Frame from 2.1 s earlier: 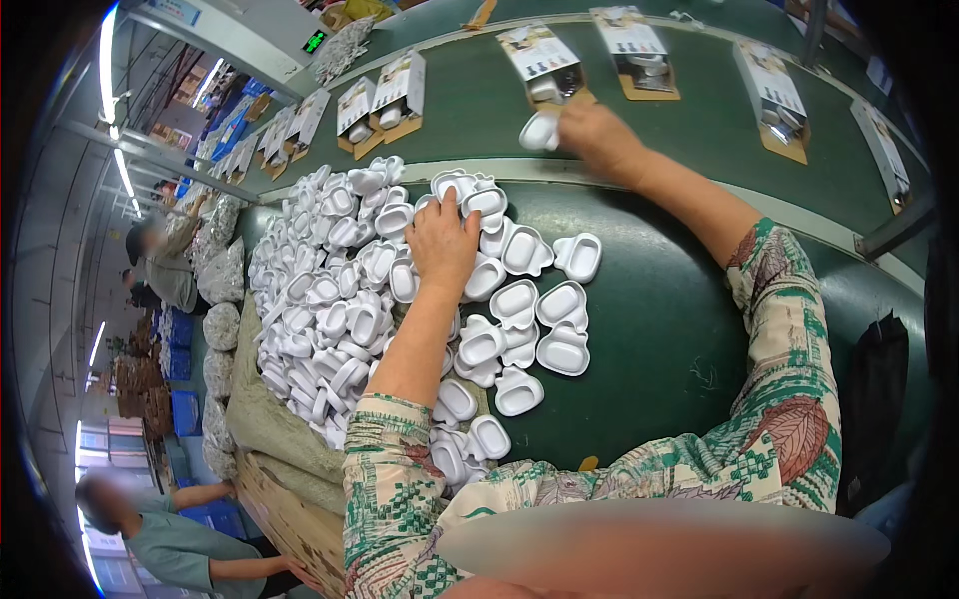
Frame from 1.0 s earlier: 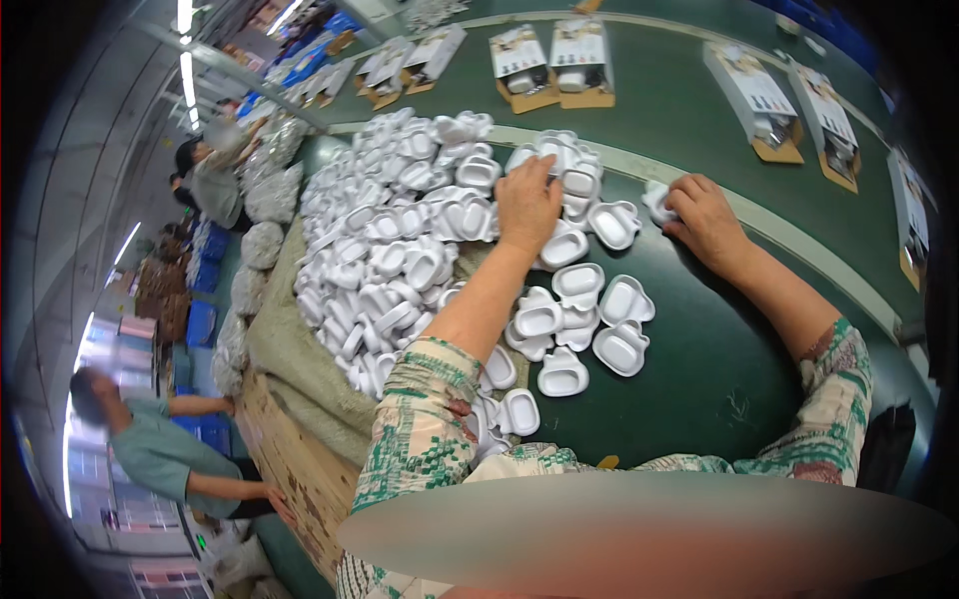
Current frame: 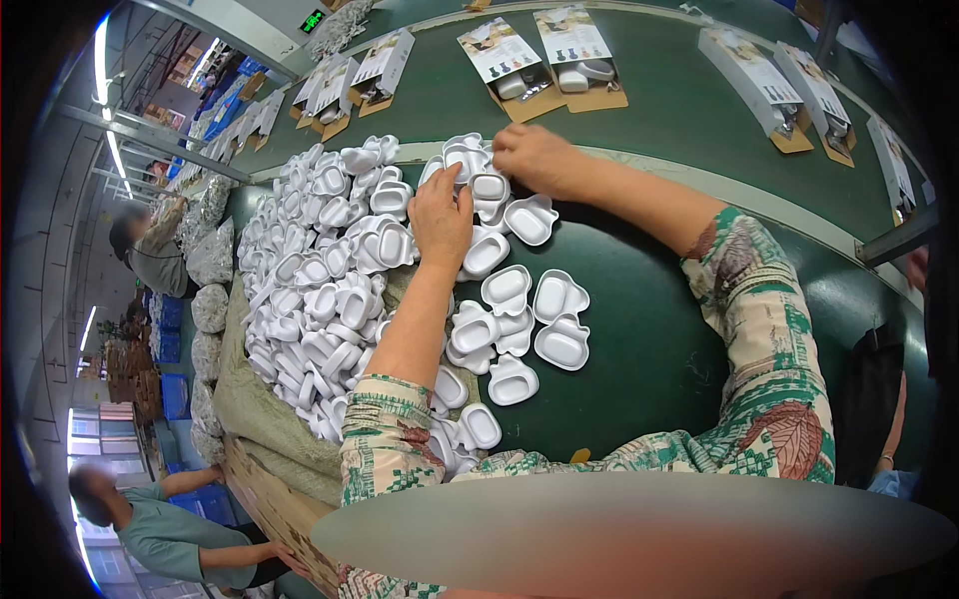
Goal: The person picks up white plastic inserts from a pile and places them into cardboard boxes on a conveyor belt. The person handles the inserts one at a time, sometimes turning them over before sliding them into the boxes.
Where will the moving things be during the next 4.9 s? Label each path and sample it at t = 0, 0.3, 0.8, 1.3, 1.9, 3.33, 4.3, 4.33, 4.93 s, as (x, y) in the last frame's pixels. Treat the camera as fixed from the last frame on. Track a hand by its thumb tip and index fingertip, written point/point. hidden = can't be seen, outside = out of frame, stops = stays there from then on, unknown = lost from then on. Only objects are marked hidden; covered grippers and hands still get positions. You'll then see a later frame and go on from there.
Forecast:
white plastic insert: (491, 156) (530, 123) (613, 89) (656, 94) (656, 94) hidden hidden hidden hidden
white plastic insert: (530, 220) (530, 220) (530, 220) (516, 231) (562, 139) (690, 78) hidden hidden hidden
white plastic insert: (559, 295) (559, 295) (559, 295) (559, 295) (559, 295) (593, 91) hidden hidden hidden
white plastic insert: hidden hidden hidden hidden (472, 155) (471, 160) (597, 80) (598, 74) (665, 72)
white plastic insert: hidden hidden hidden hidden hidden hidden (557, 122) (557, 122) (583, 125)
left hand: (466, 192)/(459, 168) (469, 190)/(462, 166) (479, 189)/(470, 167) (471, 193)/(465, 170) (471, 192)/(464, 169) (469, 196)/(462, 172) (636, 356)/(712, 386) (639, 360)/(711, 389) (577, 275)/(593, 255)
right hand: (512, 170)/(502, 162) (551, 135)/(545, 130) (631, 97)/(631, 94) (566, 256)/(548, 231) (576, 159)/(572, 148) (602, 109)/(596, 104) (605, 91)/(608, 83) (605, 85)/(608, 78) (581, 132)/(579, 120)

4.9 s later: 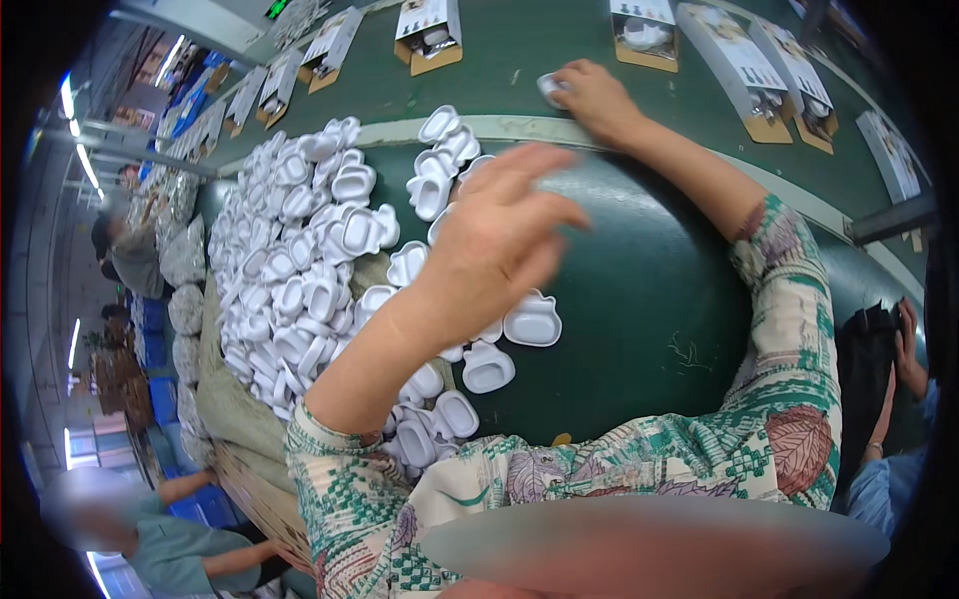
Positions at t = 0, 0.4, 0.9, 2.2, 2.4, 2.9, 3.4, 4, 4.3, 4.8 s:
white plastic insert: (551, 90) (494, 118) (494, 118) (500, 77) (503, 37) hidden hidden hidden hidden hidden
white plastic insert: (550, 109) (542, 120) (541, 66) hidden hidden hidden hidden hidden hidden hidden
white plastic insert: (437, 124) (437, 124) (437, 124) (437, 124) (437, 124) (437, 124) (475, 85) (561, 36) hidden hidden
white plastic insert: (458, 145) (458, 145) (458, 145) (458, 145) (458, 145) (458, 145) (458, 145) (458, 145) (458, 145) (475, 109)
printed cardboard box: hidden hidden hidden (391, 37) (391, 37) (391, 37) (391, 37) (561, 11) (607, 5) (842, 109)
left hand: (546, 257)/(564, 235) (462, 198)/(456, 167) (459, 194)/(456, 168) (461, 190)/(457, 166) (460, 190)/(458, 167) (456, 191)/(455, 169) stops
right hand: (552, 97)/(550, 84) (509, 112)/(502, 93) (550, 85)/(549, 76) (518, 87)/(516, 85) (520, 48)/(515, 44) (517, 44)/(513, 35) (488, 99)/(488, 88) (576, 32)/(575, 23) (581, 26)/(578, 17) (493, 112)/(489, 110)

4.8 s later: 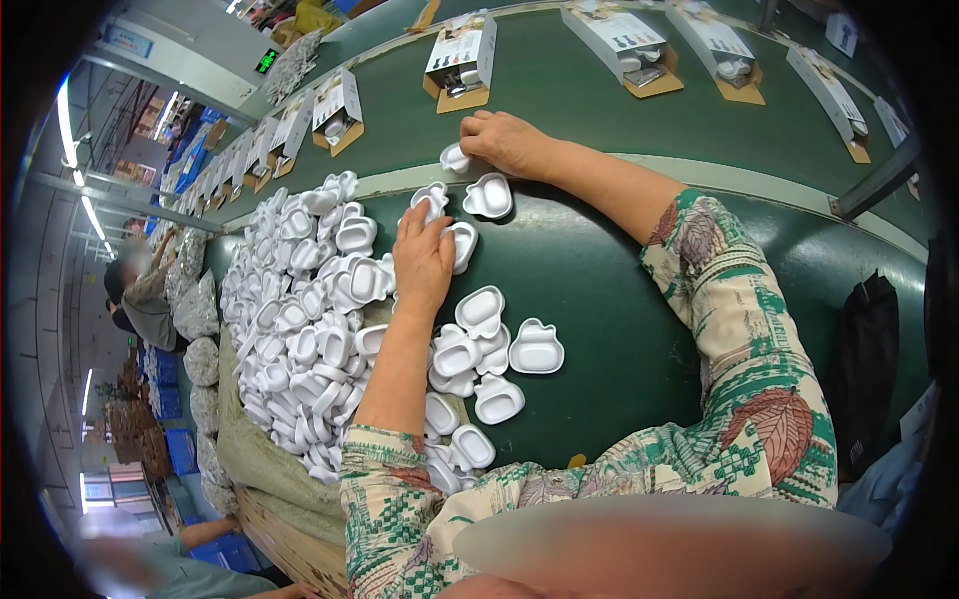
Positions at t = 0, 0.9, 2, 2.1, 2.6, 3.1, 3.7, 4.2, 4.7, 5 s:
white plastic insert: (489, 196) (489, 196) (494, 87) (501, 77) (561, 72) (561, 72) hidden hidden hidden hidden
white plastic insert: (429, 199) (429, 201) (464, 150) (464, 150) (492, 143) (469, 98) hidden hidden hidden hidden
white plastic insert: (460, 244) (460, 244) (470, 194) (477, 188) (477, 188) (477, 188) (480, 180) (515, 79) (612, 73) (612, 73)
printed cardboard box: (462, 60) (557, 37) (681, 51) (681, 51) (681, 51) (681, 51) (681, 51) hidden hidden hidden
left hand: (447, 235)/(446, 221) (442, 236)/(443, 221) (459, 253)/(445, 213) (462, 251)/(448, 208) (459, 239)/(448, 200) (457, 240)/(447, 201) (458, 239)/(449, 199) (459, 240)/(448, 200) (457, 236)/(426, 195) (449, 235)/(423, 199)
right hand: (476, 155)/(472, 154) (527, 75)/(531, 71) (513, 98)/(510, 96) (518, 83)/(513, 78) (516, 150)/(509, 148) (488, 99)/(487, 96) (487, 193)/(483, 186) (513, 75)/(511, 71) (471, 212)/(463, 195) (463, 203)/(461, 188)

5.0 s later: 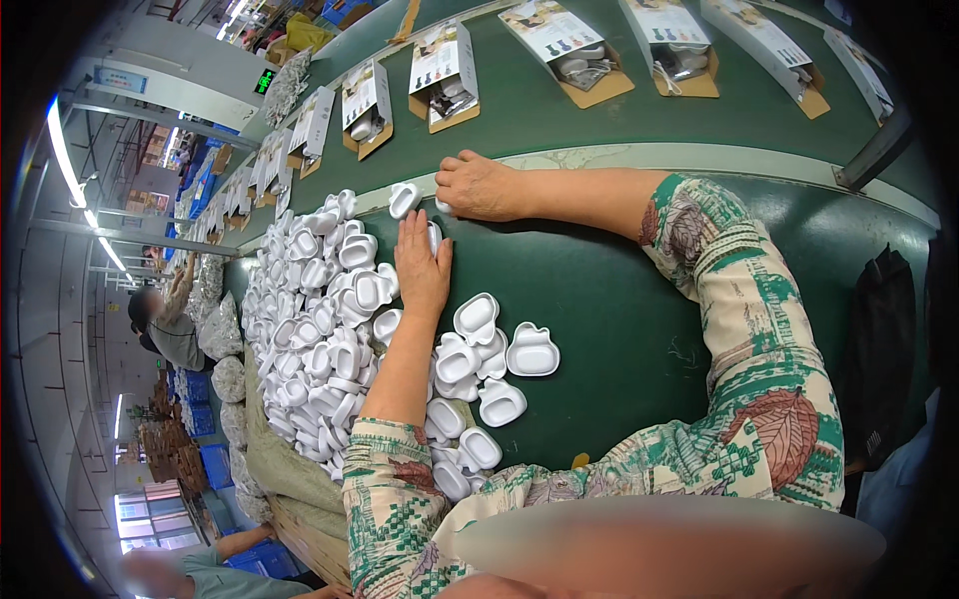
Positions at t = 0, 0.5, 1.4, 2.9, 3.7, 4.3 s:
white plastic insert: (532, 350) (532, 350) (532, 350) (532, 350) (515, 219) (569, 71)
white plastic insert: (444, 199) (485, 89) hidden hidden hidden hidden
white plastic insert: (403, 199) (403, 199) (463, 111) hidden hidden hidden
white plastic insert: (432, 238) (421, 238) (454, 211) (482, 66) hidden hidden
white plastic insert: (475, 316) (475, 316) (475, 316) (475, 316) (482, 204) (490, 174)
white plastic insert: hidden hidden hidden hidden (453, 204) (445, 149)
left hand: (448, 242)/(419, 210) (439, 241)/(404, 212) (470, 225)/(462, 194) (408, 528)/(434, 494) (465, 230)/(438, 192) (443, 193)/(414, 169)
right hand: (458, 210)/(454, 196) (492, 76)/(489, 69) (479, 120)/(475, 116) (484, 63)/(480, 54) (539, 240)/(531, 228) (532, 140)/(522, 124)

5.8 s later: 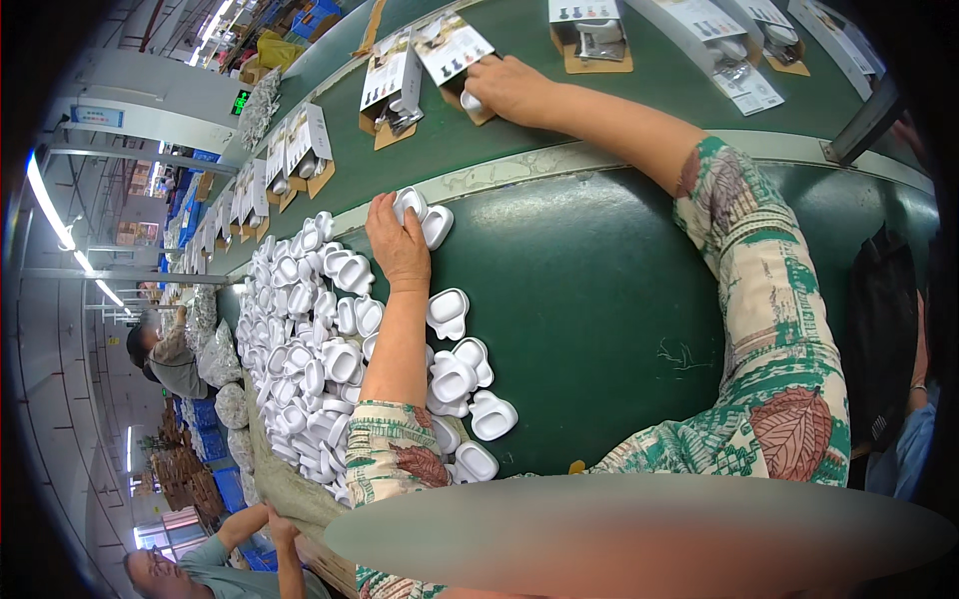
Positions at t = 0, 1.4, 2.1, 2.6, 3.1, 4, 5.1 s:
white plastic insert: (409, 207) (480, 148) (619, 32) hidden hidden hidden hidden
white plastic insert: (435, 226) (435, 226) (471, 222) (516, 80) (581, 46) hidden hidden
white plastic insert: hidden hidden (438, 195) (471, 169) (486, 146) (560, 45) hidden
white plastic insert: hidden hidden (400, 208) (447, 193) (444, 179) (484, 148) hidden
white plastic insert: (447, 313) (447, 313) (447, 313) (447, 313) (447, 313) (447, 313) (427, 342)
white plastic insert: hidden hidden hidden hidden hidden (456, 289) (426, 286)
left hand: (408, 210)/(390, 192) (457, 203)/(432, 162) (450, 190)/(419, 161) (466, 218)/(450, 178) (457, 211)/(437, 182) (479, 172)/(473, 162) (416, 221)/(391, 194)
right hand: (484, 98)/(478, 93) (512, 165)/(502, 158) (493, 237)/(474, 218) (531, 93)/(531, 82) (509, 165)/(498, 153) (558, 43)/(559, 33) (481, 336)/(455, 322)

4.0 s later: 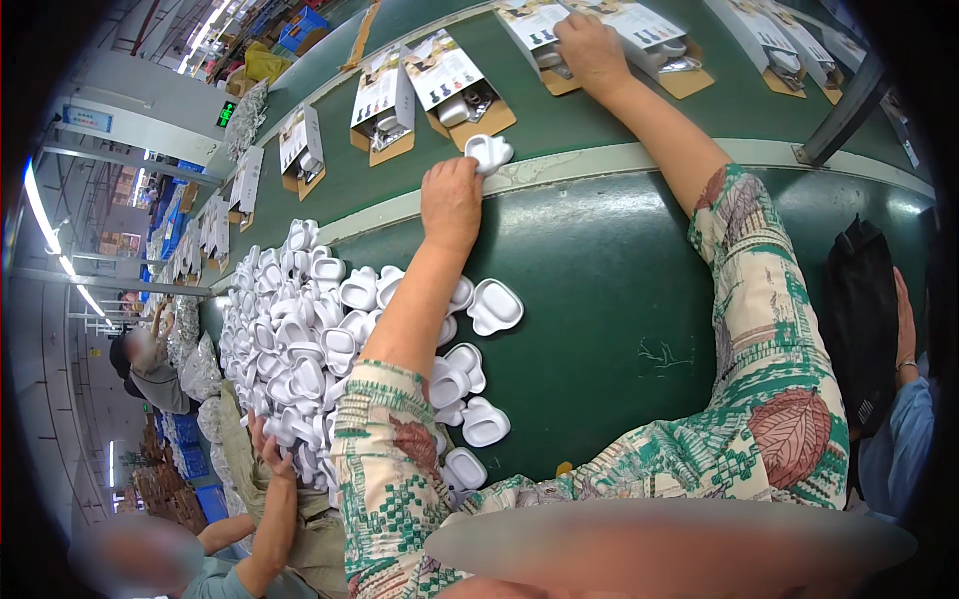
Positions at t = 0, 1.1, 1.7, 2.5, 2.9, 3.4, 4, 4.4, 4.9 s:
white plastic insert: (494, 305) (457, 320) (486, 197) hidden hidden hidden hidden hidden hidden
white plastic insert: (457, 292) (430, 285) (467, 153) (537, 130) (469, 96) (507, 61) hidden hidden hidden
white plastic insert: hidden hidden (435, 297) (403, 246) (400, 250) (392, 255) (363, 137) (410, 88) (410, 88)
white plastic insert: hidden hidden hidden (361, 220) (353, 223) (355, 224) (359, 224) (368, 222) (366, 192)
left hand: (480, 176)/(475, 165) (416, 225)/(390, 198) (442, 306)/(442, 248) (392, 243)/(383, 213) (384, 245)/(375, 219) (372, 239)/(358, 213) (370, 239)/(356, 214) (367, 242)/(351, 206) (355, 242)/(340, 208)
right hand: (555, 55)/(557, 45) (486, 336)/(460, 322) (515, 224)/(507, 205) (549, 148)/(552, 136) (496, 117)/(488, 113) (416, 237)/(400, 228) (382, 136)/(378, 129) (391, 185)/(379, 172) (385, 194)/(382, 185)

